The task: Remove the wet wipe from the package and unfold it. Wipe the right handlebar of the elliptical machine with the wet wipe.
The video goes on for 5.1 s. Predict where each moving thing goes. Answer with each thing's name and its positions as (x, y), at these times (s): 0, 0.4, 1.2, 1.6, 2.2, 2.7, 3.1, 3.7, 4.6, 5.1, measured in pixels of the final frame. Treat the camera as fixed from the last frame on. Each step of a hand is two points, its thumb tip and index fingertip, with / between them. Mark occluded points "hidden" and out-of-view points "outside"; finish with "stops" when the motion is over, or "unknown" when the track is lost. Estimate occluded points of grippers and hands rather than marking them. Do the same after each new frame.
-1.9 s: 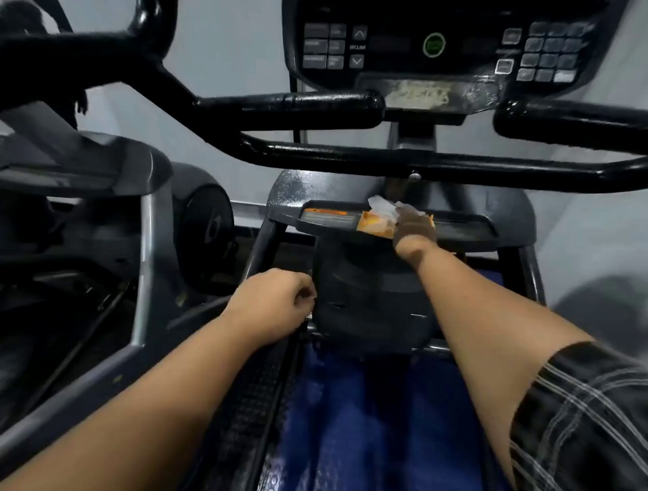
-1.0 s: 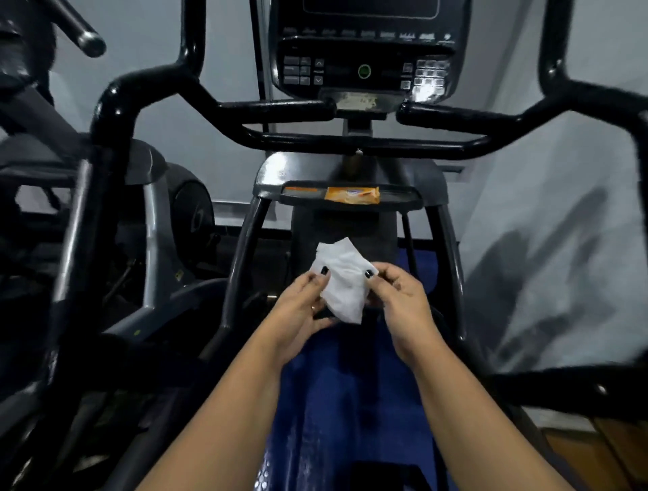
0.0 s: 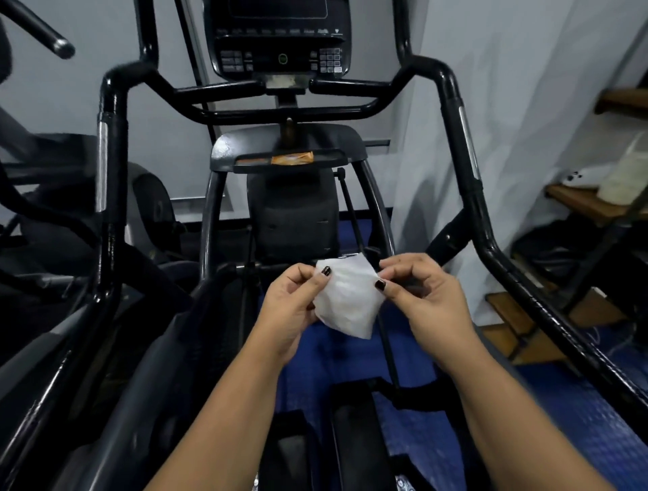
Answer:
white wet wipe: (350, 294) (415, 323) (472, 315) (531, 327) (607, 400) (576, 375) (563, 358) (613, 386) (527, 318) (555, 338)
left hand: (332, 272)/(326, 280) (399, 284)/(403, 277) (397, 278)/(411, 264) (478, 339)/(463, 282) (566, 420)/(550, 351) (525, 394)/(515, 348) (492, 385)/(500, 369) (508, 393)/(520, 389) (454, 363)/(465, 363) (463, 380)/(476, 382)
right hand: (376, 284)/(377, 279) (422, 290)/(424, 285) (513, 319)/(532, 301) (614, 322)/(598, 290) outside (571, 363)/(607, 362) (546, 317)/(555, 341) outside/(631, 389) (537, 314)/(550, 293) (550, 297)/(548, 332)

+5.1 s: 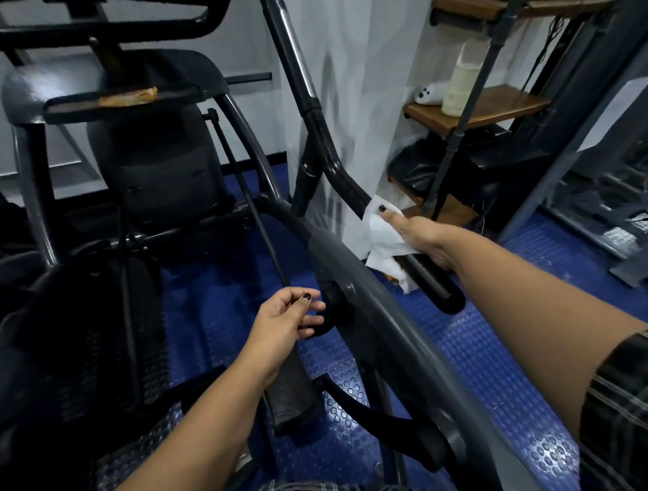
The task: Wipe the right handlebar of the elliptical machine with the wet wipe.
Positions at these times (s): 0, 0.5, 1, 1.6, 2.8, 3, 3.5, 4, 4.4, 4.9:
white wet wipe: (386, 241) (415, 266) (405, 262) (395, 259) (357, 222) (371, 248) (366, 223) (331, 184) (320, 181) (332, 187)
left hand: (305, 298)/(318, 296) (320, 294)/(332, 293) (304, 293)/(314, 291) (297, 305)/(307, 303) (270, 297)/(280, 295) (259, 296)/(269, 293) (231, 296)/(240, 292) (224, 280)/(233, 276) (244, 232)/(253, 230) (262, 226)/(270, 224)
right hand: (372, 205)/(385, 237) (417, 264)/(433, 275) (405, 253)/(406, 235) (371, 227)/(395, 257) (359, 232)/(372, 205) (345, 257)/(394, 210) (374, 227)/(383, 220) (337, 188)/(342, 186) (303, 170)/(322, 170) (330, 187)/(345, 186)

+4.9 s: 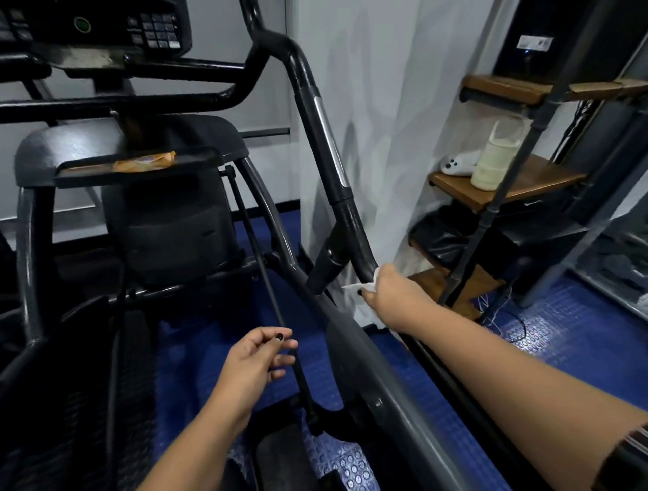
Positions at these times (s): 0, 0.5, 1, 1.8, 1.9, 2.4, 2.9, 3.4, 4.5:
white wet wipe: (364, 286) (368, 280) (339, 216) (349, 254) (358, 271) (413, 337) (430, 330) (394, 316) (460, 400)
left hand: (279, 337)/(290, 334) (289, 321)/(300, 320) (268, 311)/(278, 309) (265, 340)/(276, 337) (268, 341)/(279, 338) (302, 341)/(314, 341) (305, 334)/(317, 333) (340, 346)/(351, 348) (381, 363)/(394, 366)
right hand: (362, 287)/(380, 286) (373, 292)/(384, 251) (333, 213)/(349, 213) (354, 260)/(367, 247) (364, 278)/(375, 263) (423, 364)/(433, 337) (343, 310)/(391, 284) (388, 316)/(410, 310) (476, 454)/(487, 384)

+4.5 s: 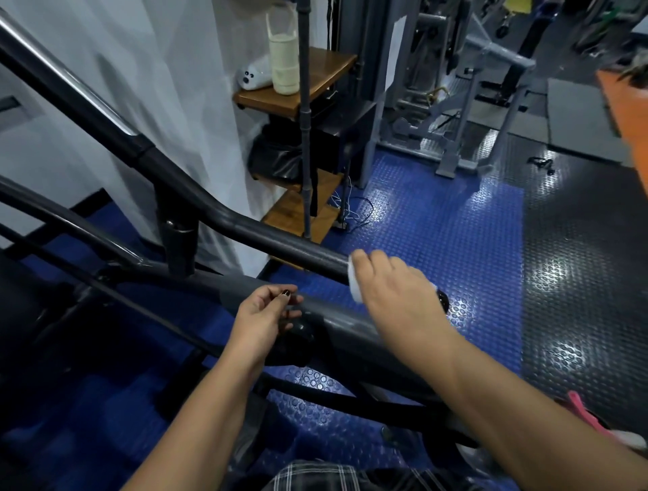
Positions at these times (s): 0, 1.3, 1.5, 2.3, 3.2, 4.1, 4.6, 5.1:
white wet wipe: (355, 279) (369, 284) (320, 270) (386, 285) (272, 248) (326, 267) (206, 221) (270, 253)
left hand: (284, 295)/(296, 290) (280, 307)/(290, 300) (284, 311)/(295, 305) (276, 312)/(285, 306) (260, 312)/(270, 306) (244, 318)/(255, 311) (229, 329)/(240, 321) (229, 332)/(239, 324)
right hand: (382, 308)/(366, 255) (397, 290)/(381, 275) (342, 268)/(332, 246) (361, 291)/(392, 302) (299, 258)/(286, 230) (340, 272)/(334, 236) (221, 219)/(221, 202) (250, 226)/(275, 232)

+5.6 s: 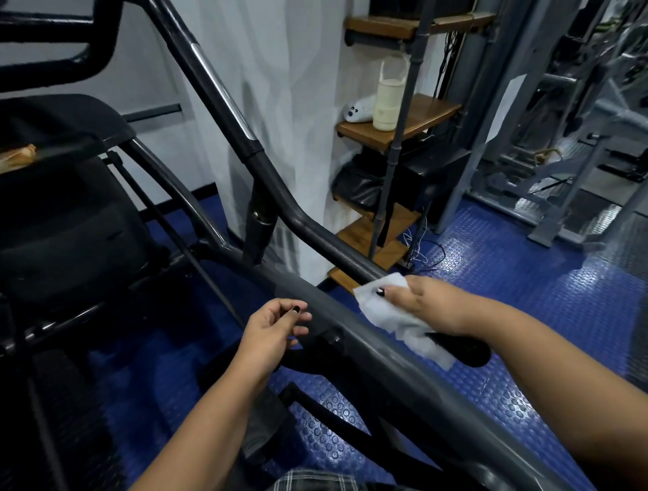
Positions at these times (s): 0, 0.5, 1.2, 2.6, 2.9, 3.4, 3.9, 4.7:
white wet wipe: (393, 312) (397, 300) (275, 218) (254, 176) (266, 198) (275, 206) (260, 186) (253, 183)
left hand: (295, 310)/(305, 307) (291, 307)/(301, 305) (209, 295)/(219, 293) (84, 266)/(100, 259) (72, 264)/(86, 257) (83, 239)/(96, 233) (141, 214)/(154, 211) (141, 211)/(154, 209)
right hand: (380, 286)/(384, 304) (425, 346)/(415, 306) (284, 212)/(298, 185) (247, 169)/(263, 162) (260, 197)/(286, 190) (281, 212)/(296, 203) (263, 190)/(276, 163) (237, 176)/(246, 165)

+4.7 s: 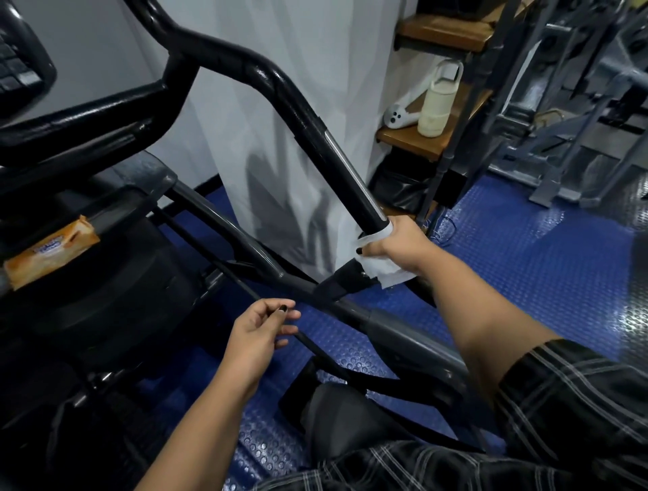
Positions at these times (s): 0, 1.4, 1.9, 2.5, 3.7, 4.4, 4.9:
white wet wipe: (380, 258) (449, 315) (411, 281) (479, 324) (415, 284) (397, 275) (374, 248)
left hand: (281, 309)/(292, 304) (315, 350)/(329, 345) (301, 356)/(314, 351) (308, 332)/(321, 329) (291, 351)/(303, 347) (270, 300)/(281, 297) (268, 271)/(277, 273)
right hand: (362, 252)/(367, 238) (474, 327)/(472, 306) (416, 291)/(425, 280) (494, 337)/(496, 328) (420, 292)/(424, 281) (383, 274)/(400, 257) (366, 238)/(381, 234)

